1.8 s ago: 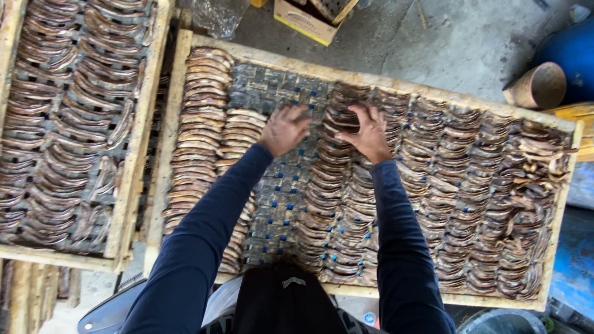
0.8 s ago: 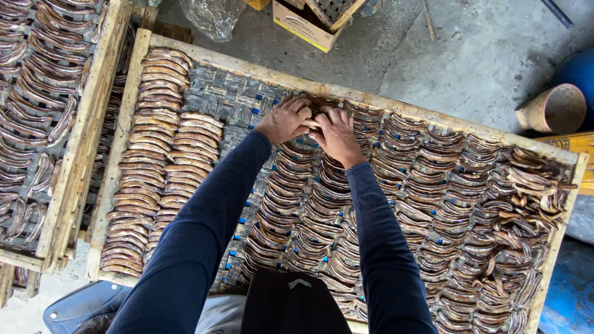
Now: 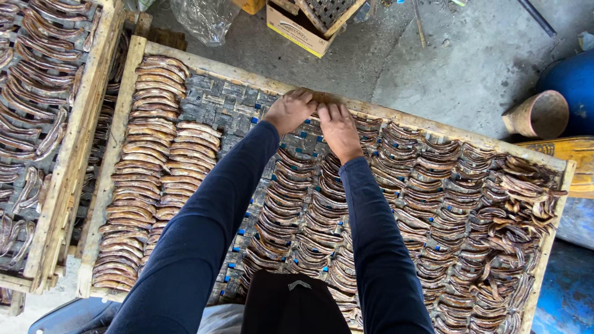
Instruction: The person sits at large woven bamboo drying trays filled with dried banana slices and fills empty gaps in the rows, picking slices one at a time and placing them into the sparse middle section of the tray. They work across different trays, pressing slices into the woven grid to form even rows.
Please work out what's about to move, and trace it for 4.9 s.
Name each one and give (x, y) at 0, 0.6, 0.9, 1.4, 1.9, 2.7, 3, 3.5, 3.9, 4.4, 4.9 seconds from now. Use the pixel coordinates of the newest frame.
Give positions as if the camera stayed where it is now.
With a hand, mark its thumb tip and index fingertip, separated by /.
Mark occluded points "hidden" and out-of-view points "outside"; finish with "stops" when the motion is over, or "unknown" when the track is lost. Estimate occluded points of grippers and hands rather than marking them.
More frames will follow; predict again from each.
bunch of dried banana slices: (317, 106) (321, 102) (253, 108) (213, 108) (214, 105) (215, 104) (214, 101) (214, 101) (211, 99) (205, 105) (205, 105)
bunch of dried banana slices: (295, 167) (295, 167) (295, 167) (295, 167) (295, 167) (295, 167) (295, 167) (295, 167) (295, 167) (295, 167) (295, 182)
left hand: (311, 109)/(314, 104) (317, 99)/(320, 91) (246, 118)/(250, 105) (211, 104)/(221, 90) (215, 108)/(216, 94) (216, 96)/(231, 82) (212, 101)/(215, 82) (218, 94)/(219, 82) (211, 84)/(217, 74) (242, 138)/(243, 129) (291, 193)/(298, 174)
right hand: (325, 119)/(323, 105) (324, 112)/(328, 93) (257, 115)/(262, 101) (226, 112)/(227, 94) (235, 106)/(238, 92) (230, 104)/(240, 95) (235, 106)/(245, 95) (246, 97)/(251, 90) (248, 97)/(250, 88) (297, 147)/(303, 132) (301, 199)/(302, 167)

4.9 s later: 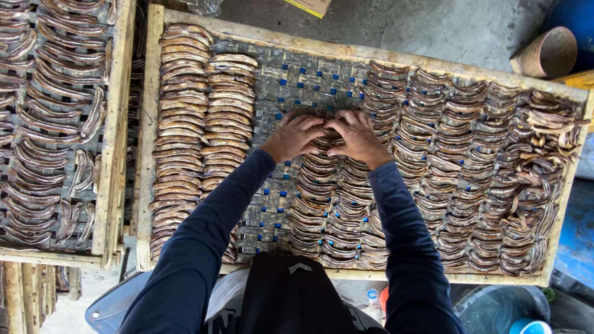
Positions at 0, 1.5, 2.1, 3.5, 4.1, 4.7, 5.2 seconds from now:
bunch of dried banana slices: (327, 137) (333, 101) (244, 35) (237, 45) hidden hidden hidden
bunch of dried banana slices: (305, 241) (305, 241) (305, 241) (305, 241) (302, 251) (303, 254) (306, 232)
left hand: (318, 153)/(323, 133) (326, 107)/(327, 99) (239, 37)/(238, 26) (257, 108)/(259, 99) (289, 258)/(293, 240) (292, 233)/(292, 225) (297, 216)/(299, 200)
right hand: (329, 157)/(327, 125) (339, 108)/(342, 96) (258, 40)/(262, 26) (344, 144)/(347, 135) (307, 254)/(308, 231) (300, 239)/(303, 226) (308, 218)/(307, 207)

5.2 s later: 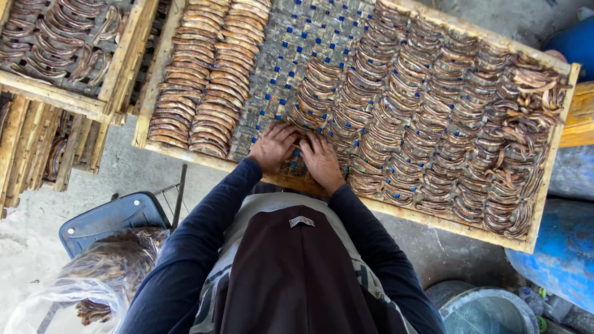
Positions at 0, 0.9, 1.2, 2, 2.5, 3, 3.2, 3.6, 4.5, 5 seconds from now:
bunch of dried banana slices: (300, 135) (307, 121) (309, 120) (253, 150) (253, 148) (251, 152) (252, 151) (252, 149) (250, 144) (246, 145)
left hand: (292, 149)/(297, 133) (299, 134)/(307, 125) (302, 130)/(311, 121) (257, 153)/(263, 144) (260, 158)/(261, 145) (256, 145)/(261, 139) (258, 147)/(259, 141) (255, 143)/(257, 134) (255, 138)/(254, 131) (247, 133)/(254, 126)
right hand: (302, 152)/(303, 140) (314, 143)/(311, 128) (316, 136)/(316, 121) (263, 162)/(265, 149) (264, 159)/(270, 145) (265, 156)/(270, 145) (269, 152)/(275, 141) (274, 149)/(279, 139) (274, 141)/(278, 134) (275, 138)/(277, 136)

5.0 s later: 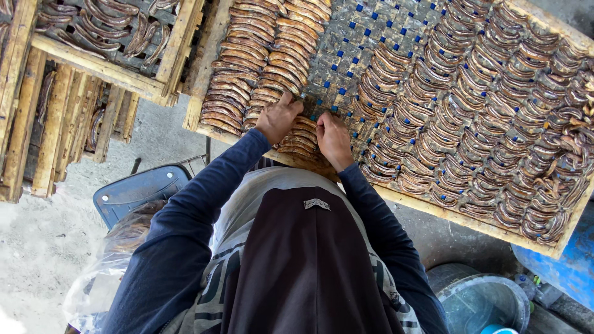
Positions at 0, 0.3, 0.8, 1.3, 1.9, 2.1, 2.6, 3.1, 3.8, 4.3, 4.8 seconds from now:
bunch of dried banana slices: (375, 96) (375, 96) (375, 99) (372, 92) (375, 86) (377, 84) (351, 99) (314, 114) (315, 107) stops
left hand: (290, 117)/(298, 110) (289, 123)/(294, 119) (350, 128)/(361, 108) (358, 103)/(366, 93) (360, 100)/(365, 85) (360, 92)/(366, 80) (336, 103)/(338, 94) (305, 112)/(311, 104) (306, 107)/(312, 93) (303, 92)/(313, 87) (310, 89)/(311, 88)
right hand: (319, 125)/(321, 123) (318, 126)/(320, 126) (360, 134)/(378, 108) (363, 109)/(370, 101) (371, 103)/(369, 90) (372, 100)/(372, 89) (351, 105)/(357, 96) (315, 118)/(322, 109) (320, 108)/(324, 101) (321, 103)/(326, 99) (318, 107)/(324, 95)

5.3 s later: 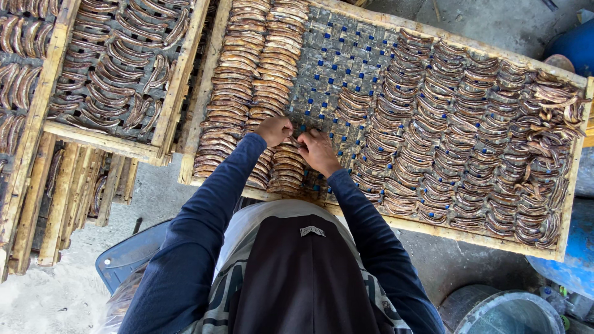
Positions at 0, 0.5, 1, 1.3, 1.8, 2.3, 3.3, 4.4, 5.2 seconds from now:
bunch of dried banana slices: (355, 106) (355, 106) (355, 106) (355, 106) (352, 111) (352, 101) (359, 81) (305, 127) (304, 124)
left hand: (295, 132)/(292, 131) (292, 138)/(291, 125) (293, 136)/(290, 131) (290, 140)/(287, 136) (327, 134)/(330, 118) (339, 119)/(342, 105) (345, 96)/(347, 89) (289, 130)/(298, 121) (293, 127)/(295, 116)
right hand: (298, 150)/(301, 141) (303, 139)/(300, 133) (304, 136)/(309, 135) (312, 138)/(316, 137) (343, 137)/(355, 104) (343, 117)/(346, 105) (352, 98)/(352, 88) (299, 134)/(303, 126) (303, 128)/(308, 121)

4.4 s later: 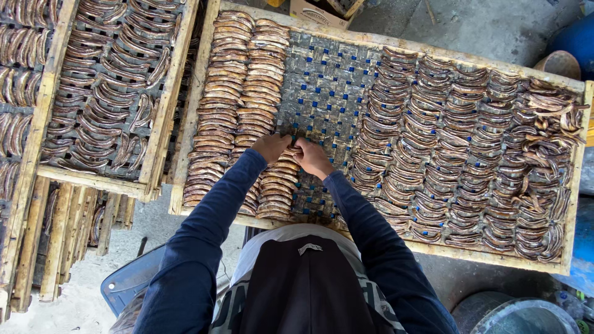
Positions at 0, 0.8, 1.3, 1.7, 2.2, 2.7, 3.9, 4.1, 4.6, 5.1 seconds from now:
bunch of dried banana slices: (387, 98) (387, 98) (387, 98) (387, 98) (387, 98) (387, 98) (386, 104) (386, 97) (389, 88) (378, 90)
left hand: (281, 150)/(289, 140) (284, 147)/(286, 136) (285, 143)/(284, 139) (279, 136)/(282, 131) (281, 146)/(279, 140) (292, 141)/(289, 138) (373, 113)/(376, 104) (373, 113)/(376, 97) (376, 103)/(378, 93) (364, 98)/(367, 89)
right hand: (290, 153)/(294, 144) (293, 148)/(298, 139) (294, 144)/(298, 138) (298, 139)/(301, 135) (297, 149)/(304, 146) (345, 147)/(354, 138) (376, 123)/(379, 109) (381, 116)/(379, 105) (383, 109)/(381, 97) (370, 102)/(374, 91)

